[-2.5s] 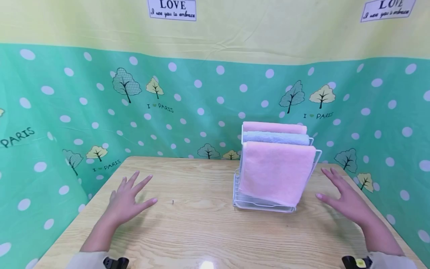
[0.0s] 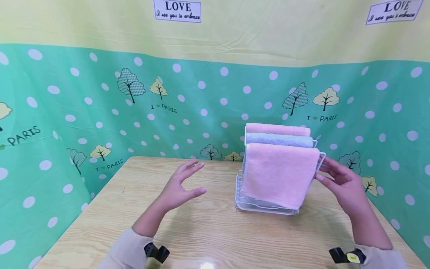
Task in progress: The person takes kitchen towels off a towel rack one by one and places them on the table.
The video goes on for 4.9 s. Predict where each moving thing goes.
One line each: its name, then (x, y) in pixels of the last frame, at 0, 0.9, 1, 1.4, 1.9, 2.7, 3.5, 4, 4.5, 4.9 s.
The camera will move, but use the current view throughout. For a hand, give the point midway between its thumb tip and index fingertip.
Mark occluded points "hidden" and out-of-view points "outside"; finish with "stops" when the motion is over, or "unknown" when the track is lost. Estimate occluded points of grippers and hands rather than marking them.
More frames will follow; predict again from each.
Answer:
left hand: (201, 177) (219, 170) (221, 168) (226, 164) (235, 159) (250, 148) (264, 148) (272, 152) (286, 152) (294, 153)

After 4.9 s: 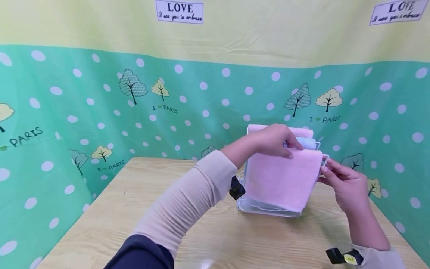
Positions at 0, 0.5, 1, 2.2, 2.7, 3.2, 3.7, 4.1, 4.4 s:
pink towel: (281, 178) (282, 178) (282, 178) (284, 169) (285, 164) (283, 158) (280, 152) (278, 146) (274, 141)
left hand: (297, 155) (302, 155) (301, 155) (297, 143) (292, 136) (289, 129) (278, 119) (269, 113) (263, 108)

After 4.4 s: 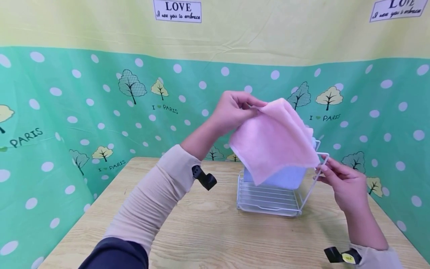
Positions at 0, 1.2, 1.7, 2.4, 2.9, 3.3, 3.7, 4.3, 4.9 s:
pink towel: (273, 140) (255, 129) (242, 124) (216, 128) (206, 139) (205, 148) (207, 154) (212, 161) (217, 165)
left hand: (261, 107) (231, 98) (214, 95) (196, 98) (190, 110) (190, 121) (193, 128) (198, 138) (204, 143)

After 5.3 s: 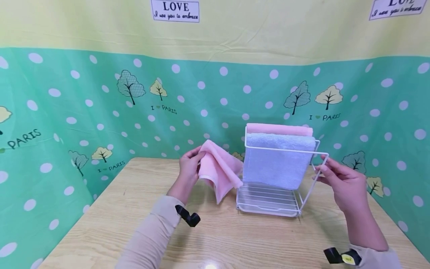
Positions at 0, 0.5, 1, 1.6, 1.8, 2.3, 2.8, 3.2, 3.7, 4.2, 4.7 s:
pink towel: (219, 170) (206, 178) (199, 180) (199, 181) (199, 181) (202, 182) stops
left hand: (201, 149) (187, 162) (178, 169) (175, 176) (177, 182) (182, 187) (183, 186) (185, 180) (191, 172) (200, 167) (206, 165)

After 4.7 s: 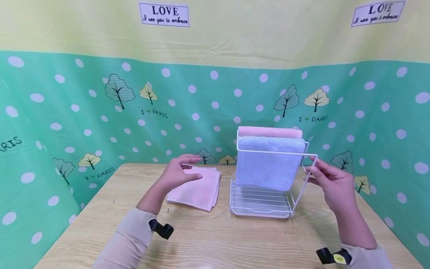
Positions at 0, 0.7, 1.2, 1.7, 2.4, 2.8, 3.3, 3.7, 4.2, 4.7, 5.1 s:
left hand: (199, 169) (206, 165) (211, 162) (217, 159) (224, 153) (230, 148) (236, 140) (244, 138) (254, 138) (260, 139) (265, 141)

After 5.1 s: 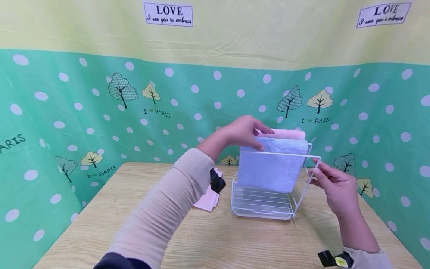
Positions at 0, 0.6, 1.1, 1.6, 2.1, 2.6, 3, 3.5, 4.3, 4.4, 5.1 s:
light blue towel: (271, 164) (271, 164) (272, 165) (272, 165) (273, 163) (275, 155) (274, 150) (274, 143) (272, 134) (272, 133) (264, 121)
left hand: (268, 142) (276, 144) (278, 144) (280, 143) (279, 139) (279, 130) (273, 125) (265, 118) (256, 109) (256, 109) (242, 96)

